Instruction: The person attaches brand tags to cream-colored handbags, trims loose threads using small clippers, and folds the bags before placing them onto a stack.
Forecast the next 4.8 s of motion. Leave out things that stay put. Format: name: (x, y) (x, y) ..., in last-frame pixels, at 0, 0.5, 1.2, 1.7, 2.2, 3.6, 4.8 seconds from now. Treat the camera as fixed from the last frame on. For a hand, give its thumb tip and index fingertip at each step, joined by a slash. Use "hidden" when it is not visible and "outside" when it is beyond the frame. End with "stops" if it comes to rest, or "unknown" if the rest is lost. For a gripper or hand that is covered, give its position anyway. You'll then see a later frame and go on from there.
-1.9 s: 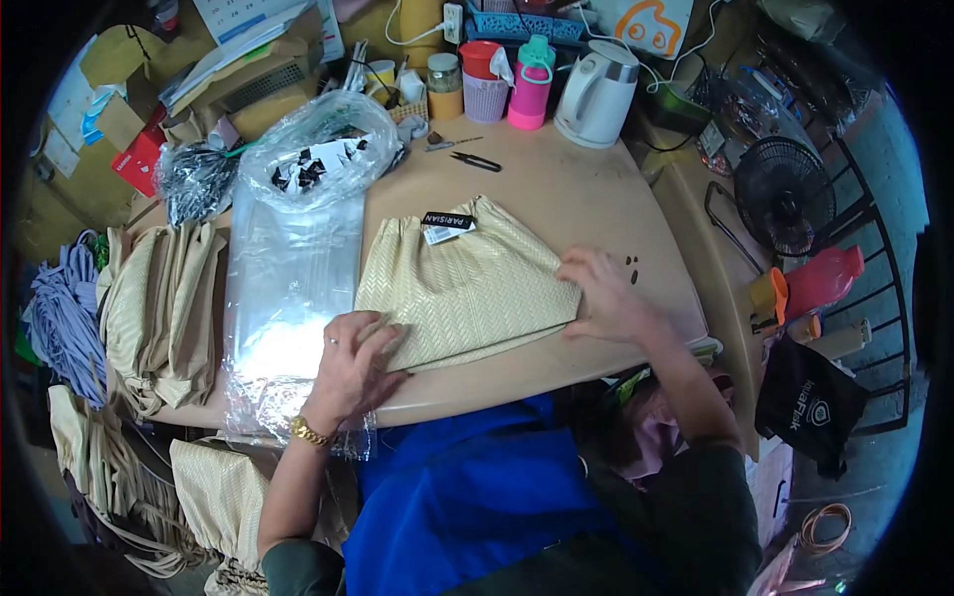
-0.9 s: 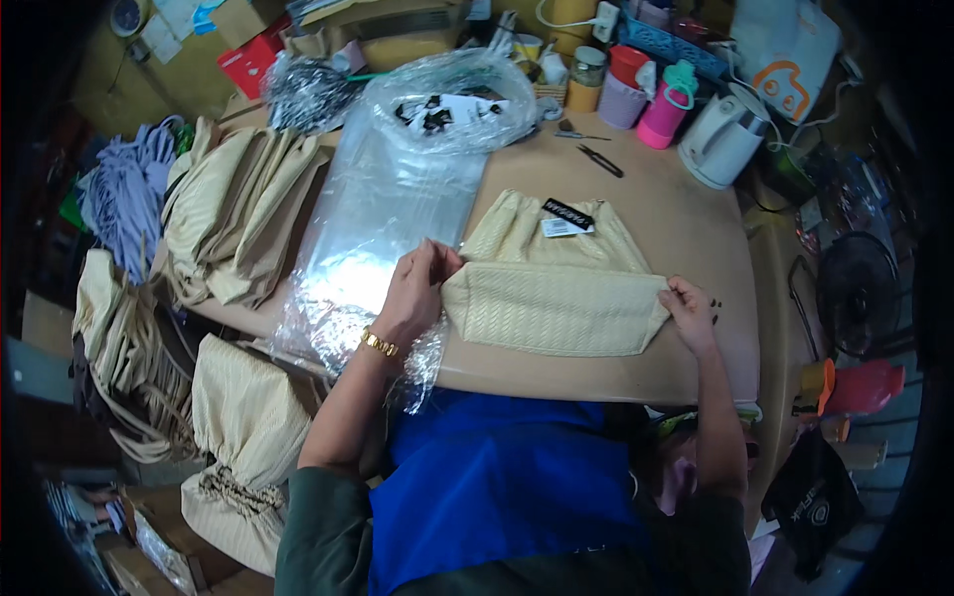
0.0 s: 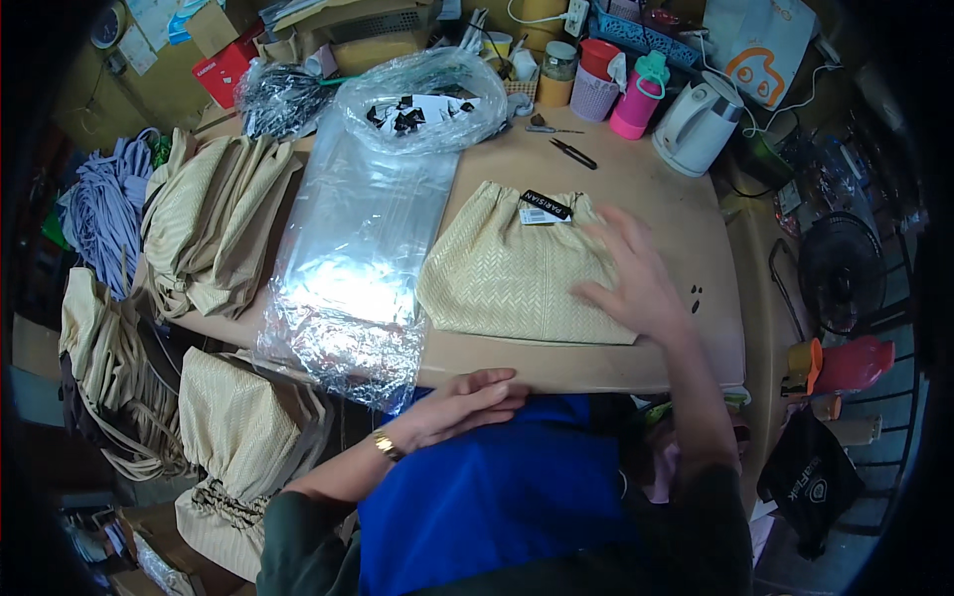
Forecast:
cream woven handbag: (522, 271) (545, 267) (571, 252) (212, 400) (236, 426) (238, 408) (238, 408)
cream woven handbag: (194, 209) (194, 209) (194, 209) (194, 209) (194, 209) (192, 209) (490, 232)
left hand: (503, 374)/(512, 368) (536, 308)/(540, 306) (510, 409)/(517, 403) (192, 464)/(146, 452) (220, 515)/(191, 511) (199, 276)/(167, 256) (354, 324)/(327, 287)
right hand: (577, 294)/(590, 234) (615, 220)/(643, 188) (624, 255)/(620, 239) (201, 339)/(195, 321) (251, 482)/(203, 445) (410, 348)/(395, 331) (610, 191)/(618, 172)

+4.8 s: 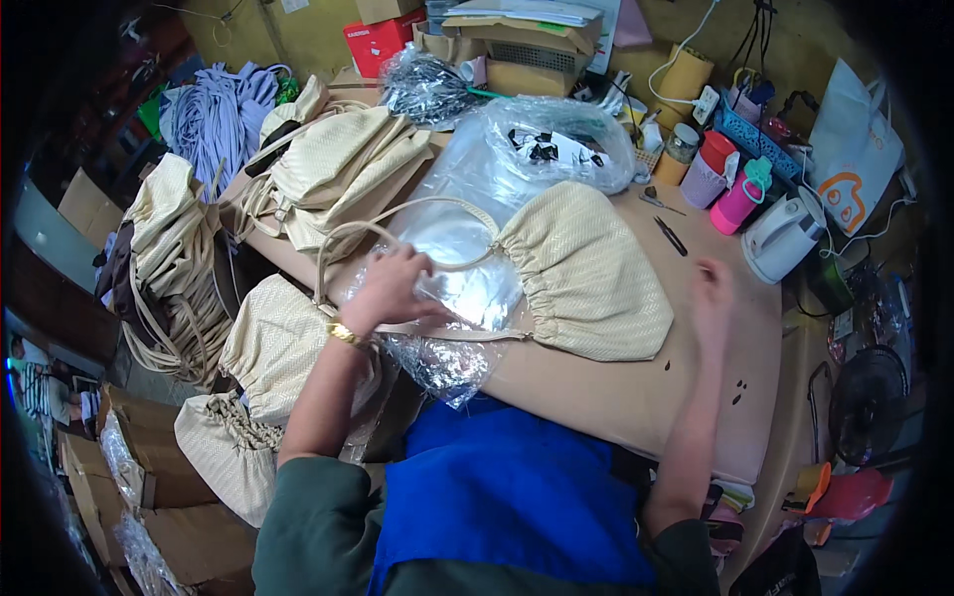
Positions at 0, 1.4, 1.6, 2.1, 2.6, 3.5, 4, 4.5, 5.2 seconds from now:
cream woven handbag: (584, 276) (617, 282) (621, 288) (620, 291) (619, 285) (617, 283) (621, 288) stops
small black thread clippers: (671, 235) (671, 235) (671, 235) (686, 235) (601, 374) (625, 355) (637, 371) (617, 384) (597, 385)
left hand: (441, 312)/(428, 270) (536, 363)/(534, 353) (587, 376)/(583, 364) (571, 363)/(566, 369) (574, 355)/(568, 364) (571, 371)/(564, 365) (574, 368)/(570, 366) (579, 380)/(579, 357) (574, 367)/(575, 363)
right hand: (696, 272)/(707, 257) (648, 289)/(654, 278) (685, 245)/(691, 237) (679, 247)/(679, 231) (599, 386)/(612, 363) (613, 361)/(630, 346) (622, 366)/(628, 359) (603, 384)/(619, 363) (591, 389)/(603, 375)

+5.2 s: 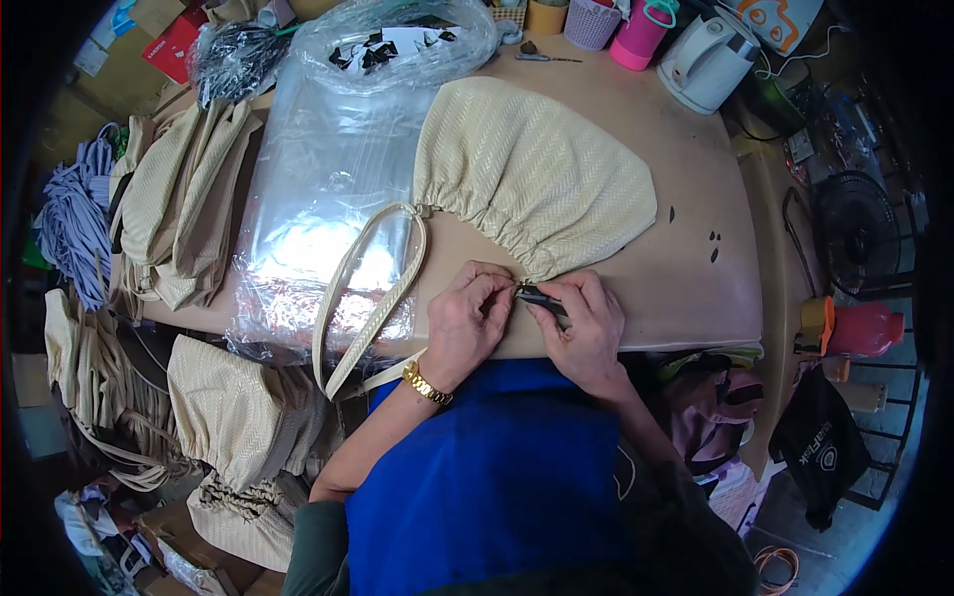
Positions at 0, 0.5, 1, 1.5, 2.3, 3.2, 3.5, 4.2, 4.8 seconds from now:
small black thread clippers: (543, 301) (543, 303) (561, 276) (533, 308) (557, 286) (546, 295) (565, 283) (554, 292) (550, 293)
left hand: (507, 289)/(506, 284) (516, 304)/(513, 299) (504, 296)/(503, 294) (507, 302)/(503, 305) (523, 320)/(508, 302) (523, 319)/(511, 311) stops
right hand: (538, 306)/(545, 287) (533, 306)/(553, 304) (550, 281)/(540, 248) (532, 301)/(518, 286) (551, 295)/(552, 270) (547, 307)/(555, 283) stops

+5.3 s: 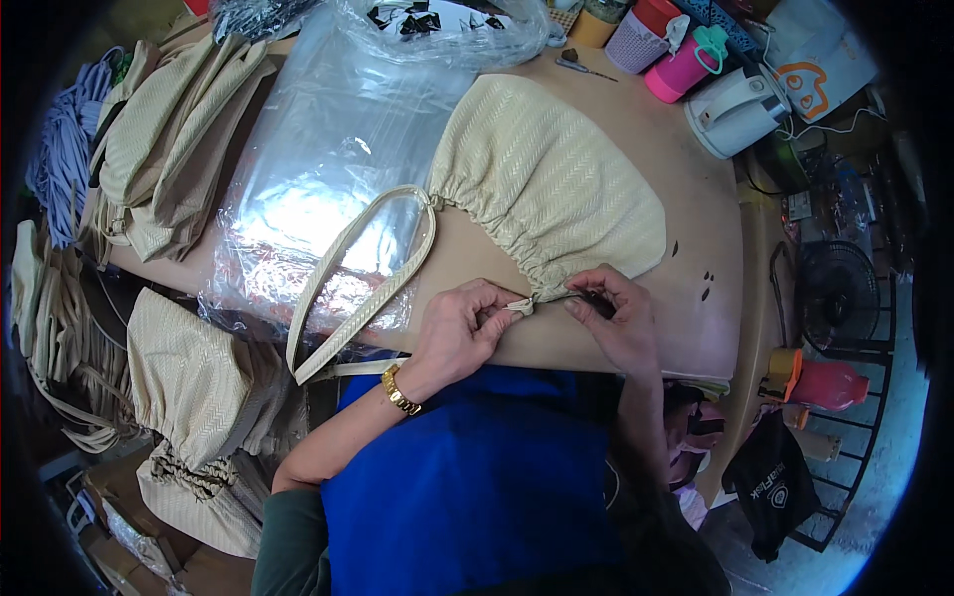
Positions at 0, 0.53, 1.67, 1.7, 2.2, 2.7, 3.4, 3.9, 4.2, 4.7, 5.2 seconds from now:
cream woven handbag: (544, 179) (546, 181) (543, 181) (543, 181) (536, 191) (538, 180) (548, 195) (568, 166) (548, 165) (541, 178) (533, 182)
small black thread clippers: (587, 298) (540, 303) (575, 292) (585, 285) (667, 208) (617, 106) stops
left hand: (511, 317)/(512, 304) (511, 314)/(512, 303) (512, 312)/(515, 300) (512, 314)/(514, 302) (511, 333)/(495, 332) (423, 231)/(413, 193) (500, 304)/(515, 267) (534, 230)/(524, 224) (532, 209)/(527, 208) (340, 245)/(348, 243) (323, 254)/(348, 251)
right hand: (564, 308)/(570, 283) (554, 313)/(543, 294) (549, 304)/(563, 264) (555, 299)/(570, 258) (631, 204)/(638, 178) (528, 209)/(545, 178) (538, 256)/(537, 252) (571, 205)/(566, 189) (536, 199)/(530, 186) (536, 185)/(535, 177) (519, 258)/(533, 249)

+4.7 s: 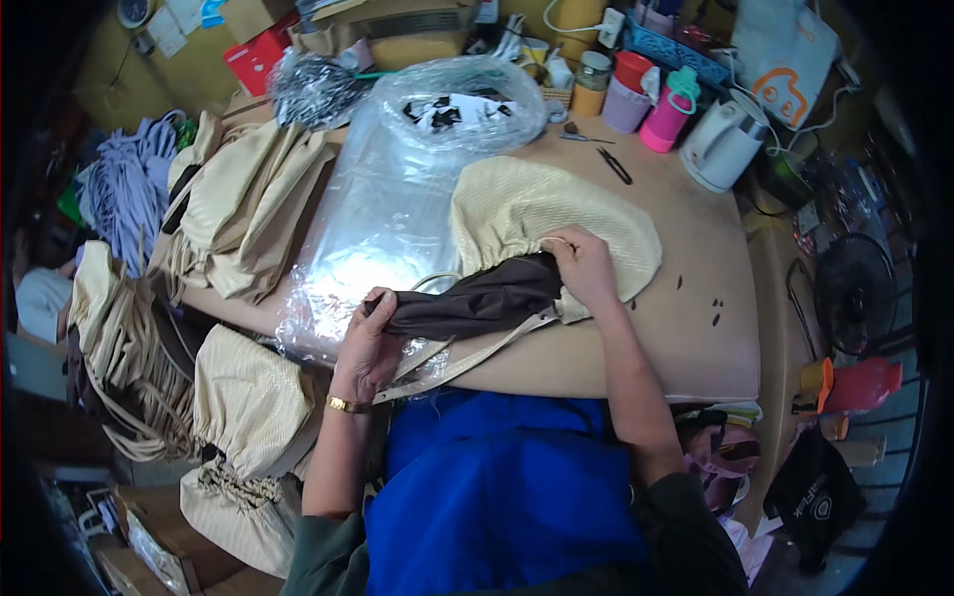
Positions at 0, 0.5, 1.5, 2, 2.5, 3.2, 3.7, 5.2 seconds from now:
cream woven handbag: (549, 235) (536, 238) (545, 237) (544, 235) (540, 230) (521, 214) (516, 239) (691, 33)
left hand: (395, 294)/(401, 294) (381, 303)/(401, 302) (373, 297)/(401, 296) (469, 335)/(460, 310) (502, 355)/(512, 332) (526, 329)/(520, 324) (481, 387)/(478, 363) (183, 261)/(221, 214)
right hand: (549, 243)/(548, 236) (534, 299)/(544, 291) (535, 294)/(548, 302) (533, 316)/(533, 310) (549, 263)/(551, 251) (532, 298)/(529, 286) (571, 168)/(587, 152) outside

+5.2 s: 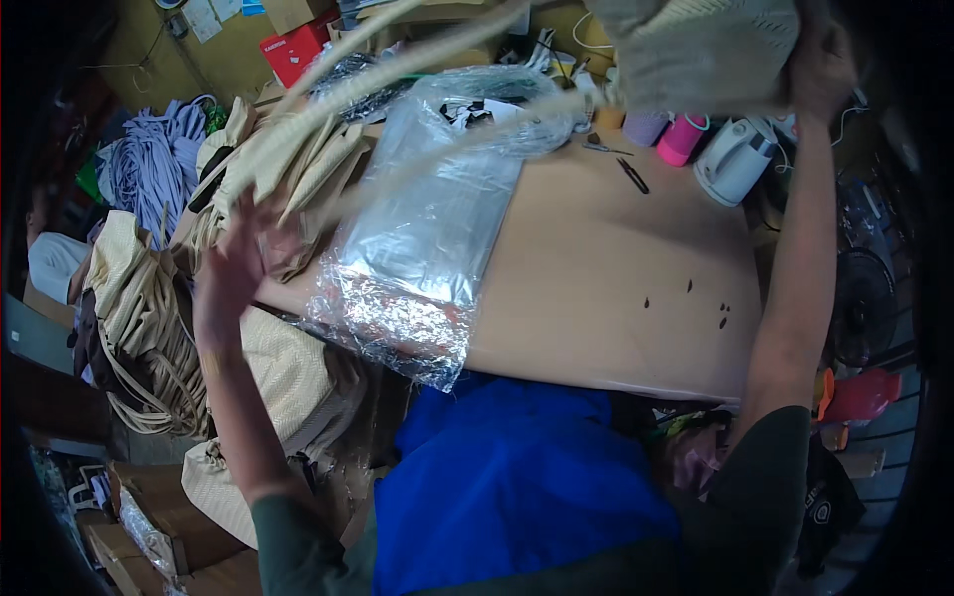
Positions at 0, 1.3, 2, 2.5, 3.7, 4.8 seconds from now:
cream woven handbag: (698, 52) (508, 281) (520, 282) (507, 301) (502, 299) (529, 296)
black and white brand tag: hidden hidden (524, 58) (537, 253) (558, 309) (672, 236)
left hand: (222, 229)/(258, 193) (566, 353)/(569, 298) (555, 373)/(564, 316) (516, 221)/(546, 219) (540, 269)/(543, 270) (542, 225)/(525, 224)
right hand: (772, 11)/(779, 10) (518, 111)/(525, 114) (509, 26)/(511, 41) (553, 275)/(547, 264) (535, 259)/(540, 248) (701, 164)/(690, 168)

